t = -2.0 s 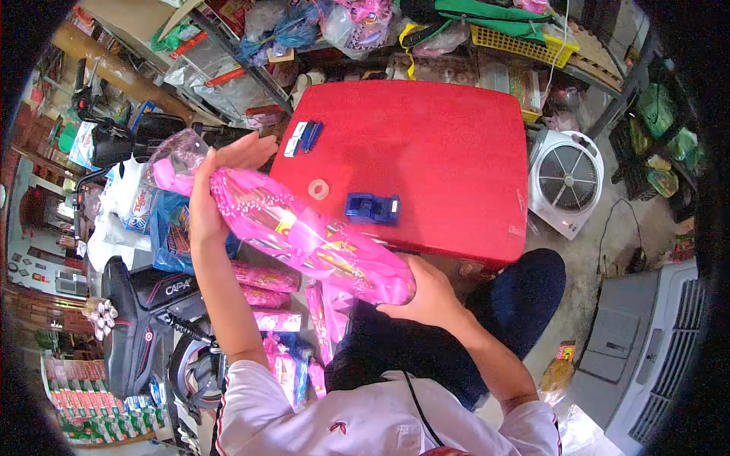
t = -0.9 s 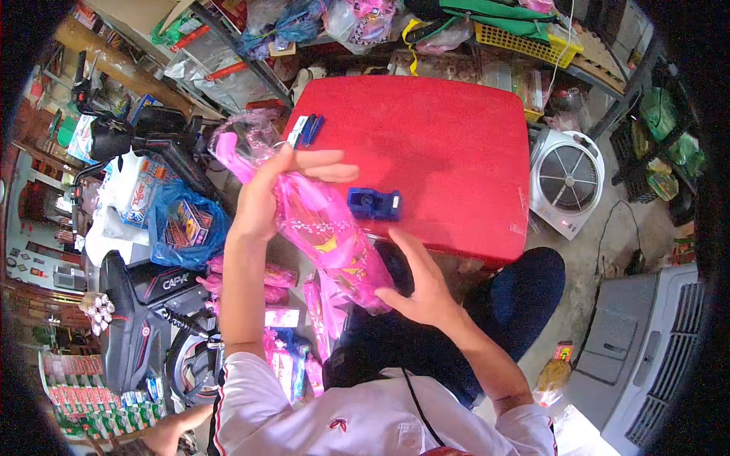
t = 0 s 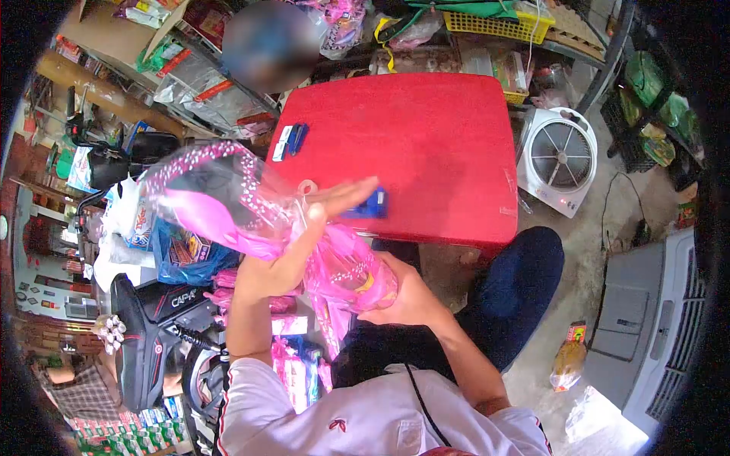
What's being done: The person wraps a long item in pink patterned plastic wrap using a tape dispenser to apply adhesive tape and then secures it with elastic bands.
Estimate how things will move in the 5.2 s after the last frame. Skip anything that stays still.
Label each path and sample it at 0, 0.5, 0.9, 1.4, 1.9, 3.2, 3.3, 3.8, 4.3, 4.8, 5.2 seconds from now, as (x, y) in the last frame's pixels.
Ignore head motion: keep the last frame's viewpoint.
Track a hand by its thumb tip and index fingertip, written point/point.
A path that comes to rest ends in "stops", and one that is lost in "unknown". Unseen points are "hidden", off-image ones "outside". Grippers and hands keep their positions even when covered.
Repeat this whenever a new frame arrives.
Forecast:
long bundle in pink patterned plastic wrap: (331, 260) (338, 268) (385, 276) (412, 259) (398, 258) (390, 264) (388, 263) (392, 262) stops
left hand: (325, 208)/(364, 196) (335, 228)/(353, 233) (311, 259)/(349, 247) (353, 214)/(377, 221) (347, 206)/(369, 209) (332, 208)/(360, 212) (337, 210)/(354, 210) (337, 208)/(361, 213) (338, 208)/(363, 212) stops
right hand: (361, 320)/(361, 259) (375, 322)/(386, 265) (561, 316)/(563, 302) (566, 377)/(568, 381) (553, 370)/(560, 370) (565, 368)/(563, 370) (565, 367)/(564, 370) (549, 376)/(552, 369) (557, 366)/(560, 363) (567, 363)/(570, 369) (565, 372)/(566, 373)

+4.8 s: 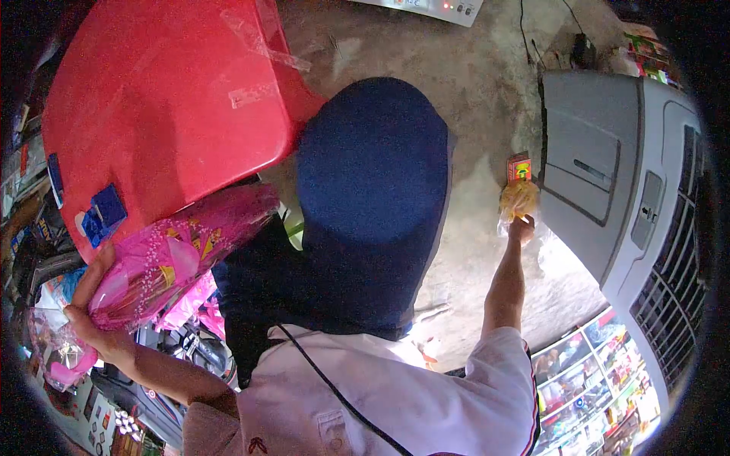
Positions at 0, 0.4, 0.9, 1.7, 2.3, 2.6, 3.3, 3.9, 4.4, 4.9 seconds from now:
long bundle in pink patterned plastic wrap: (162, 264) (160, 266) (159, 267) (139, 291) (94, 415) (108, 395) (100, 383) (104, 419) (90, 420) (101, 437)
thin yellow rubber band: hidden hidden hidden hidden (54, 364) (80, 354) (77, 348) (87, 381) outside (127, 448)
left hand: (65, 310)/(91, 257) (67, 310)/(96, 257) (74, 307)/(103, 257) (80, 319)/(117, 294) (72, 421)/(48, 356) (95, 394)/(67, 337) (78, 374)/(71, 333) (78, 416)/(112, 397) (118, 454)/(135, 435) unknown
right hand: (517, 210)/(523, 216) (517, 220)/(519, 219) (519, 221)/(521, 223) (544, 150)/(543, 151) (56, 363)/(51, 357) (90, 350)/(86, 343) (85, 350)/(83, 341) (76, 365)/(86, 345) outside outside

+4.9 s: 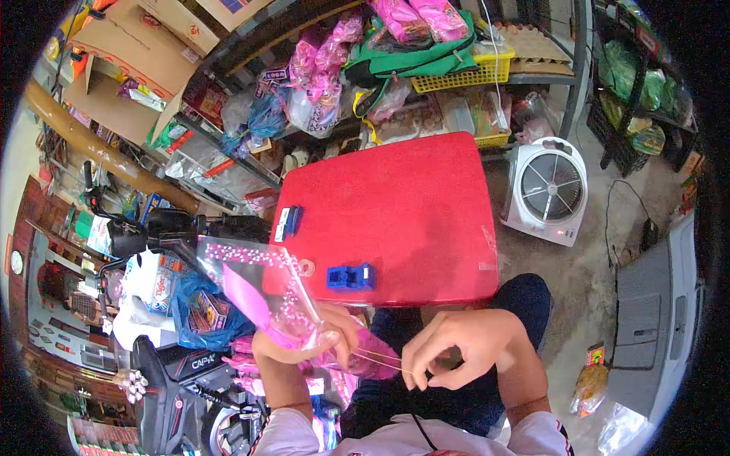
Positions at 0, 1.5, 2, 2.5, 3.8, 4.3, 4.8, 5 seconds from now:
long bundle in pink patterned plastic wrap: (336, 348) (332, 301) (331, 305) (336, 310) (354, 311) (360, 313) (360, 317) (359, 319)
thin yellow rubber band: (379, 358) (366, 311) (361, 312) (357, 318) hidden hidden hidden hidden
left hand: (336, 342)/(340, 362) (347, 279)/(364, 270) (347, 289)/(348, 268) (349, 293)/(347, 274) (353, 297)/(365, 276) (363, 306)/(365, 285) (339, 351)/(343, 345) (350, 367)/(355, 360)
right hand: (437, 384)/(420, 389) (352, 335)/(362, 290) (348, 329)/(358, 301) (354, 324)/(358, 305) (355, 323)/(364, 308) (369, 325)/(376, 315) stops

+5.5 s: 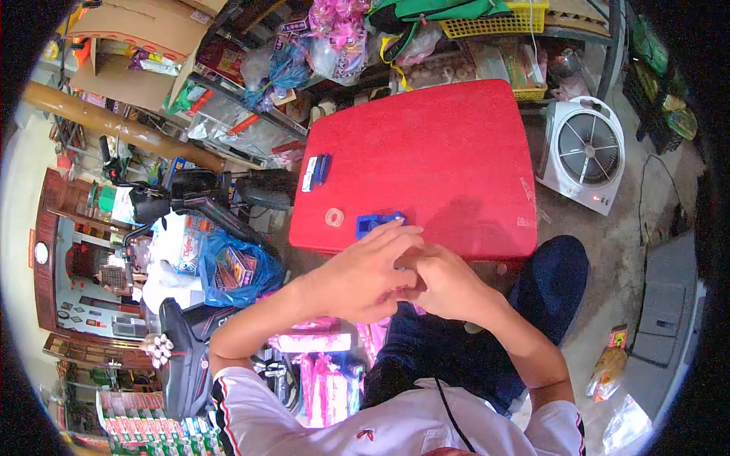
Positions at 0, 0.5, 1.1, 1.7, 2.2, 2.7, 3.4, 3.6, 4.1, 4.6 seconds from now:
long bundle in pink patterned plastic wrap: (395, 275) (401, 278) (435, 247) (441, 241) (436, 250) (430, 244) (432, 246) (426, 248) (428, 261) (414, 266)
thin yellow rubber band: hidden hidden hidden (419, 224) (424, 243) hidden hidden hidden hidden hidden
left hand: (394, 299)/(411, 277) (384, 294)/(381, 267) (388, 290)/(370, 280) (381, 242)/(390, 210) (438, 242)/(420, 207) (438, 248)/(432, 225) (439, 259)/(423, 248) (439, 277)/(415, 255) (437, 292)/(417, 265) (414, 284)/(404, 272)
right hand: (406, 294)/(406, 274) (419, 282)/(418, 269) (436, 230)/(432, 222) (452, 211)/(448, 201) (439, 222)/(438, 211) (436, 222)/(435, 212) (432, 240)/(419, 232) (429, 254)/(419, 254) (435, 279)/(432, 272) (440, 272)/(433, 265)

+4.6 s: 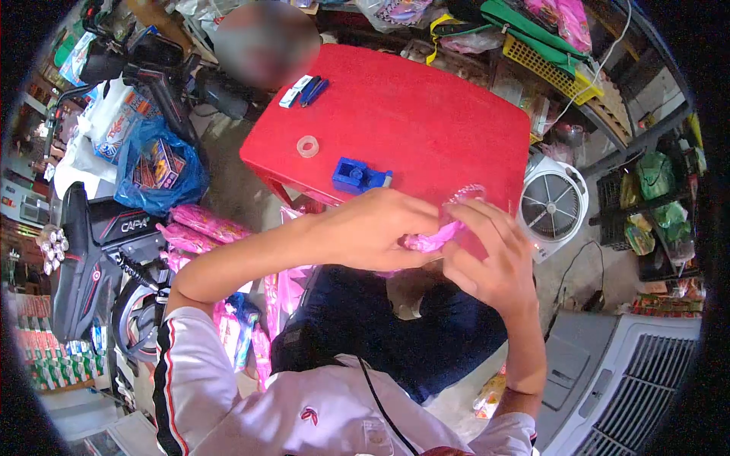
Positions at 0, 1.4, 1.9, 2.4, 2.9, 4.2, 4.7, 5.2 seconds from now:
long bundle in pink patterned plastic wrap: (431, 241) (424, 275) (443, 311) (437, 287) (426, 280) (418, 285) (416, 276) (409, 256)
thin yellow rubber band: hidden hidden hidden hidden hidden (414, 308) (418, 291) (421, 272)
left hand: (429, 260)/(420, 244) (438, 280)/(437, 270) (420, 300)/(429, 291) (423, 315)/(431, 302) (413, 310)/(408, 295) (421, 289)/(411, 290) (411, 290)/(416, 278) (392, 239)/(390, 261)
right hand: (451, 256)/(454, 248) (446, 288)/(460, 272) (438, 312)/(456, 305) (445, 317)/(466, 314) (448, 320)/(447, 293) (427, 324)/(436, 319) (436, 301)/(442, 296) (431, 296)/(447, 295)

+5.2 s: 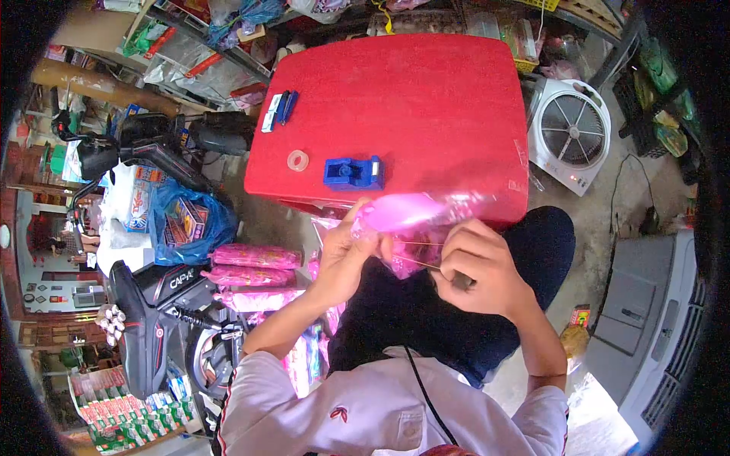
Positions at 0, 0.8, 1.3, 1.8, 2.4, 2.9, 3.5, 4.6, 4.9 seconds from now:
long bundle in pink patterned plastic wrap: (399, 242) (400, 249) (395, 244) (411, 252) (413, 246) (437, 265) (436, 256) (466, 240) (471, 236)
thin yellow rubber band: (420, 254) (436, 240) (418, 245) hidden hidden hidden hidden hidden hidden
left hand: (372, 230)/(384, 252) (394, 240)/(387, 233) (402, 240)/(386, 227) (411, 254)/(395, 230) (402, 266)/(417, 253) (411, 274)/(436, 255) (408, 273)/(420, 252) (433, 275)/(412, 274) (420, 243)/(429, 254)
right hand: (438, 276)/(453, 272) (431, 250)/(426, 217) (410, 264)/(414, 231) (412, 268)/(418, 243) (417, 267)/(417, 236) (414, 280)/(420, 255) (431, 268)/(434, 254) (511, 185)/(492, 204) (525, 188)/(510, 209)

